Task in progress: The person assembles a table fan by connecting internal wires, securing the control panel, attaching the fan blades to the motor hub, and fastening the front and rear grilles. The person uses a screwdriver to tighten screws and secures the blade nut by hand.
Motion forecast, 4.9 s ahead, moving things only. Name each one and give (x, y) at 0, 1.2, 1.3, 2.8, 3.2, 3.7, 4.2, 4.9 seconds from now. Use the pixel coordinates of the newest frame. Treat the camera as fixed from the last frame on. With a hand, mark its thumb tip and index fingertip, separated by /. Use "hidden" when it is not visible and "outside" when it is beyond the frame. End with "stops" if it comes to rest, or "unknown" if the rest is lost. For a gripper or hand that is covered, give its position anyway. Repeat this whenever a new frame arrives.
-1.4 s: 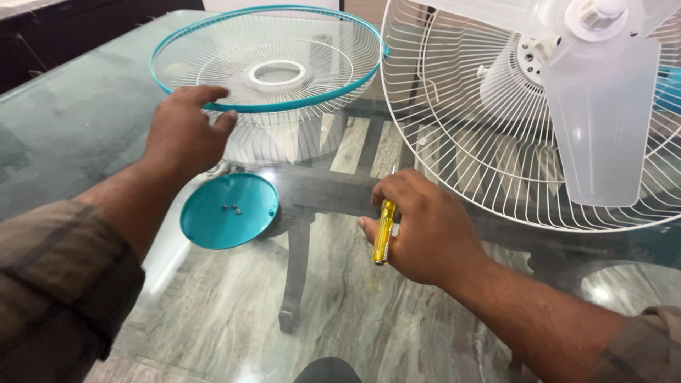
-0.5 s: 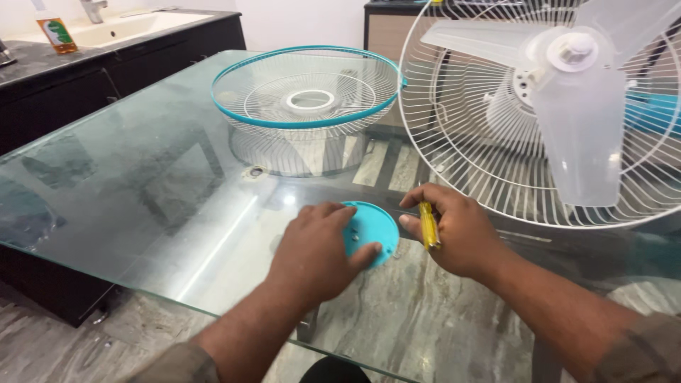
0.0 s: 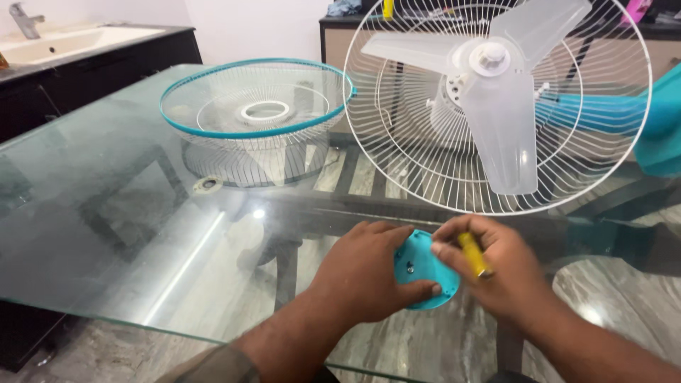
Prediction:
yellow-handled screwdriver: (471, 251) (467, 271) (465, 271) (498, 251) (508, 245) (507, 243) stops
small metal screw: (410, 269) (425, 268) hidden hidden hidden hidden hidden hidden
left hand: (431, 293)/(403, 231) (415, 262)/(412, 259) (414, 258)/(413, 259) (409, 268)/(409, 253) (338, 222)/(335, 216) (325, 227)/(315, 203) (286, 228)/(279, 195) (375, 285)/(385, 245)
right hand: (434, 250)/(437, 241) (422, 268)/(430, 256) (420, 272)/(429, 255) (454, 247)/(461, 238) (465, 240)/(472, 229) (466, 237)/(472, 227) stops

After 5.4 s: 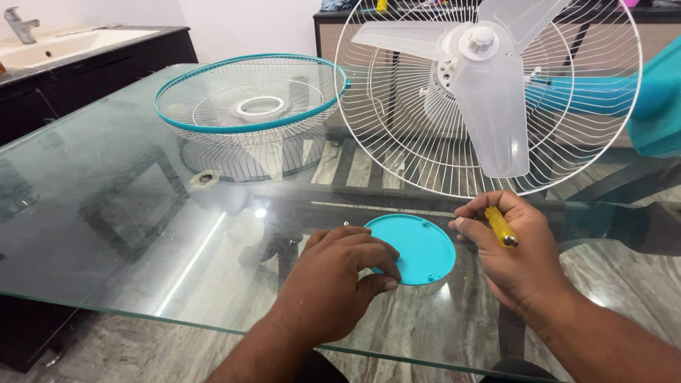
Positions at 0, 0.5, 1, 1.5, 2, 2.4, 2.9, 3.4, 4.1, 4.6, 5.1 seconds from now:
white wire fan grille with teal rim: (256, 99) (256, 99) (256, 99) (256, 99) (256, 99) (256, 99) (256, 99) (256, 99) (230, 132) (195, 174) (198, 181)
yellow-handled screwdriver: (499, 224) (482, 241) (525, 214) (471, 243) (482, 222) (478, 235) (472, 234) (468, 233) (474, 237) (479, 275) (504, 264)
left hand: (395, 285)/(391, 281) (319, 235)/(306, 212) (331, 229)/(325, 218) (391, 221)/(383, 207) (350, 219)/(341, 219) (407, 256)/(407, 248) (346, 196)/(337, 194) (279, 166)/(261, 110) (229, 198)/(222, 184) (201, 254)/(166, 255) (314, 271)/(302, 260)
right hand: (457, 221)/(463, 208) (442, 229)/(450, 223) (467, 206)/(476, 196) (426, 236)/(434, 236) (449, 220)/(460, 220) (442, 232)/(458, 231) (437, 233)/(457, 228) (436, 229)/(456, 228) (446, 235)/(461, 230) (438, 258)/(446, 242) (509, 246)/(496, 241)

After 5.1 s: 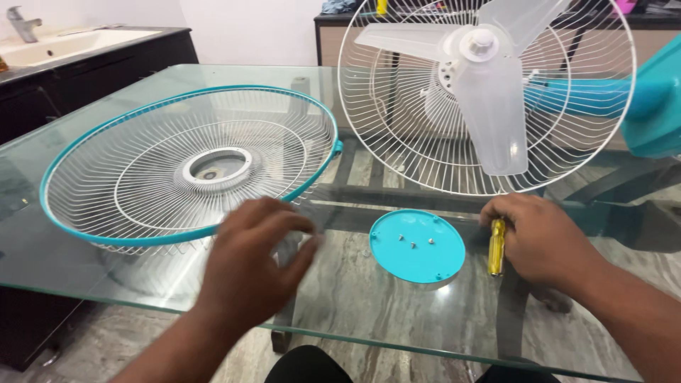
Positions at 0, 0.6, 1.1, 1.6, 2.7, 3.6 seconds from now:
yellow-handled screwdriver: (497, 244) (510, 251) (499, 255) hidden hidden hidden
small metal screw: (401, 238) hidden hidden hidden (414, 215) (434, 232)
small metal screw: (431, 242) (431, 242) (431, 242) hidden (419, 216) (440, 232)
left hand: (319, 245)/(308, 235) (415, 247)/(407, 228) (404, 246)/(401, 231) (402, 239)/(402, 235) (407, 219)/(403, 212) (411, 225)/(408, 218)
right hand: (502, 227)/(490, 223) (518, 221)/(492, 215) (483, 222)/(478, 213) (426, 242)/(426, 232) (427, 207)/(414, 215) (451, 187)/(418, 210)

